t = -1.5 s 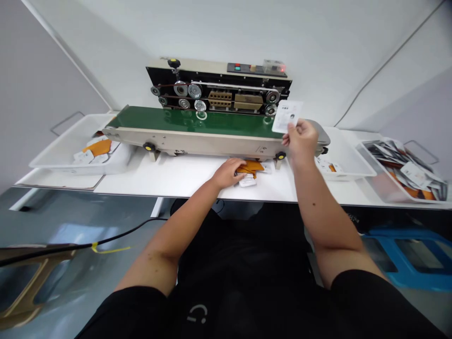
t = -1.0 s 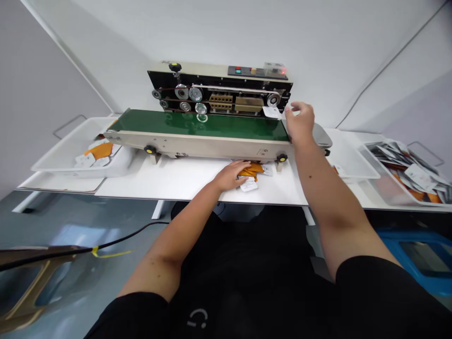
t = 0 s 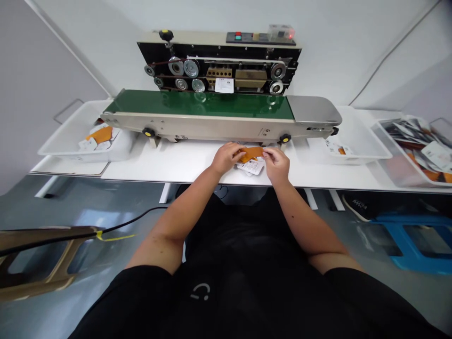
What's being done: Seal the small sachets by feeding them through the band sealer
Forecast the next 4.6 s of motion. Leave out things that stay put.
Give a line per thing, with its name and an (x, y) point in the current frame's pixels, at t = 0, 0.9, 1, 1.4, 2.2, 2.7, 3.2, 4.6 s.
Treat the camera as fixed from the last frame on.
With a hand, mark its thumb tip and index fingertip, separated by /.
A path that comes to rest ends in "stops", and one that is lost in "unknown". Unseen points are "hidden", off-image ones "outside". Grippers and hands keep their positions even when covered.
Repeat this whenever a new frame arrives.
orange sachet: (251, 153) (276, 130) (295, 107) (290, 88) (248, 85) stops
white sachet: hidden (249, 167) (249, 167) (249, 167) (249, 167) (247, 168) (254, 164) (270, 86)
left hand: (244, 152)/(246, 149) (246, 157)/(247, 157) (246, 155)/(247, 155) (241, 149)/(242, 149) (234, 143)/(233, 140) (235, 152)/(238, 145) (223, 152)/(224, 147) (218, 149)/(215, 149)
right hand: (265, 153)/(260, 151) (287, 131)/(288, 128) (303, 116)/(303, 111) (297, 96)/(299, 90) (264, 156)/(259, 154) (248, 177)/(241, 163) (256, 167)/(253, 151) (282, 87)/(283, 85)

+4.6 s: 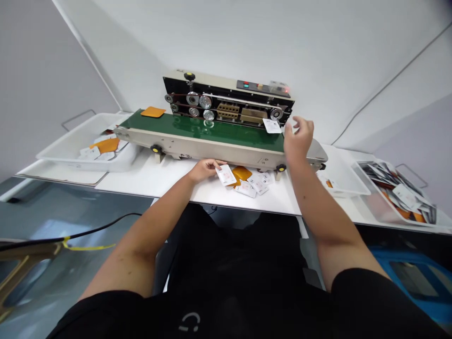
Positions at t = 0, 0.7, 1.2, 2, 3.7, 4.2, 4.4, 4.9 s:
white sachet: (225, 174) (285, 132) (144, 111) (144, 111) (144, 111) (144, 111) (144, 111) hidden
orange sachet: (235, 180) (231, 180) (231, 183) (234, 187) (229, 175) (229, 175) (233, 175) (246, 182)
left hand: (222, 171)/(218, 171) (229, 185)/(237, 173) (228, 192)/(236, 178) (232, 181)/(235, 182) unknown
right hand: (282, 128)/(283, 126) (285, 145)/(284, 139) (287, 130)/(286, 129) (238, 190)/(240, 195) (239, 188)/(240, 194) (240, 188)/(240, 191) (242, 184)/(241, 186) (250, 188)/(247, 192)

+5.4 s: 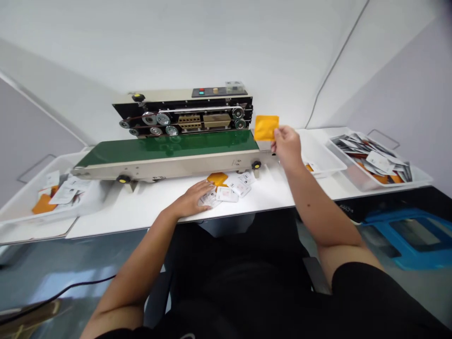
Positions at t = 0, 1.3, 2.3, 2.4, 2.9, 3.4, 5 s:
orange sachet: (266, 127) (148, 137) (148, 137) (148, 137) (148, 137) (148, 137) hidden
white sachet: (209, 198) (226, 194) (225, 179) (241, 149) (256, 123) (240, 125) (240, 125)
orange sachet: (217, 178) (217, 178) (217, 178) (217, 178) (217, 178) (217, 178) (253, 139)
left hand: (212, 206)/(216, 187) (133, 193)/(131, 192) (191, 194)/(193, 191) (212, 194)/(213, 192) (212, 184)/(216, 185) (212, 184)/(217, 182) (221, 192)/(224, 180)
right hand: (271, 129)/(269, 133) (226, 194)/(228, 197) (229, 179)/(231, 178) (241, 154)/(244, 155) (257, 124)/(258, 118) (255, 120)/(255, 112) (258, 134)/(259, 133)

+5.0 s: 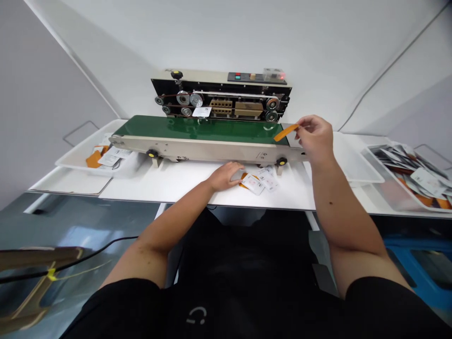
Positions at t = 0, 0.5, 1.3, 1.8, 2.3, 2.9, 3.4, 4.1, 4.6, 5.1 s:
orange sachet: (286, 132) (291, 117) (253, 116) (253, 116) (253, 116) (253, 116) (253, 116) (253, 116) hidden hidden
white sachet: (253, 185) (253, 185) (250, 179) (245, 169) (270, 124) (275, 122) (271, 117) (236, 116) stops
orange sachet: (243, 179) (243, 179) (243, 179) (243, 179) (243, 179) (243, 179) (243, 179) (235, 175) (242, 172) (302, 111)
left hand: (240, 181)/(244, 170) (239, 181)/(246, 173) (245, 180)/(248, 179) (240, 177)/(239, 164) (237, 173)/(236, 175) (236, 174)/(236, 177) (236, 174)/(235, 177) (237, 171)/(236, 176) (236, 165)/(232, 165) (241, 177)/(239, 173)
right hand: (294, 128)/(295, 127) (299, 117)/(303, 116) (251, 187)/(250, 181) (257, 172)/(258, 169) (286, 119)/(288, 117) (288, 117)/(294, 110) (285, 112)/(292, 105) (253, 183)/(252, 175) (245, 186)/(243, 181) (294, 126)/(297, 123)

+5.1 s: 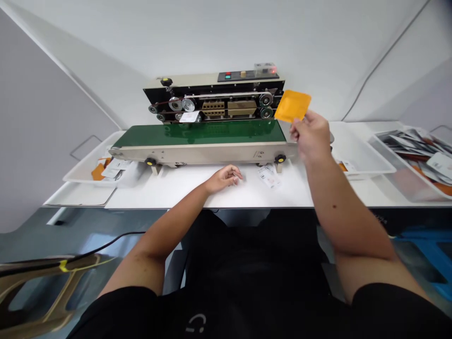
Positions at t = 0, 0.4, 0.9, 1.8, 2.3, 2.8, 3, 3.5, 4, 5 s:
orange sachet: (292, 106) (270, 111) (152, 116) (152, 116) (152, 116) (152, 116) (152, 116) (152, 116) (152, 116) hidden
white sachet: (270, 177) (270, 177) (267, 178) (261, 187) (284, 153) (282, 109) (268, 111) (187, 106) stops
white sachet: hidden hidden hidden (255, 172) (256, 172) (254, 170) (254, 169) (256, 161) (282, 118) (240, 111)
left hand: (239, 178)/(238, 174) (239, 178)/(238, 175) (248, 188)/(250, 183) (253, 180)/(254, 167) (253, 179)/(255, 166) (252, 179)/(250, 173) (252, 177)/(251, 174) (250, 164)/(252, 170) (255, 176)/(258, 169) (255, 176)/(256, 175)
right hand: (290, 121)/(292, 118) (280, 110)/(283, 112) (263, 184)/(268, 172) (261, 194)/(256, 179) (285, 152)/(282, 152) (283, 112)/(285, 106) (273, 107)/(274, 109) (276, 164)/(276, 161) (283, 125)/(284, 122) unknown

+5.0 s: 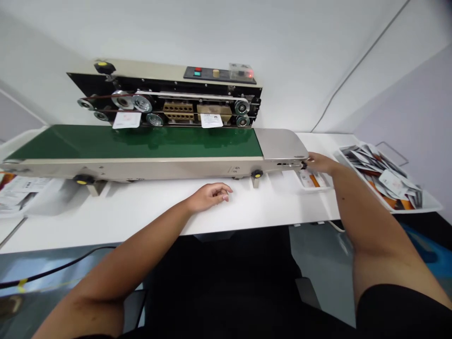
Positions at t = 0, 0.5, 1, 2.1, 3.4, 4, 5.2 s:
bunch of white and orange sachets: (313, 179) (311, 178) (305, 174) (308, 174) (313, 177) (314, 176) (205, 197)
left hand: (229, 197)/(231, 194) (228, 196)/(228, 195) (227, 197)/(228, 197) (226, 196)/(226, 197) (228, 194)/(225, 199) (229, 194)/(225, 199) (195, 193)/(201, 182)

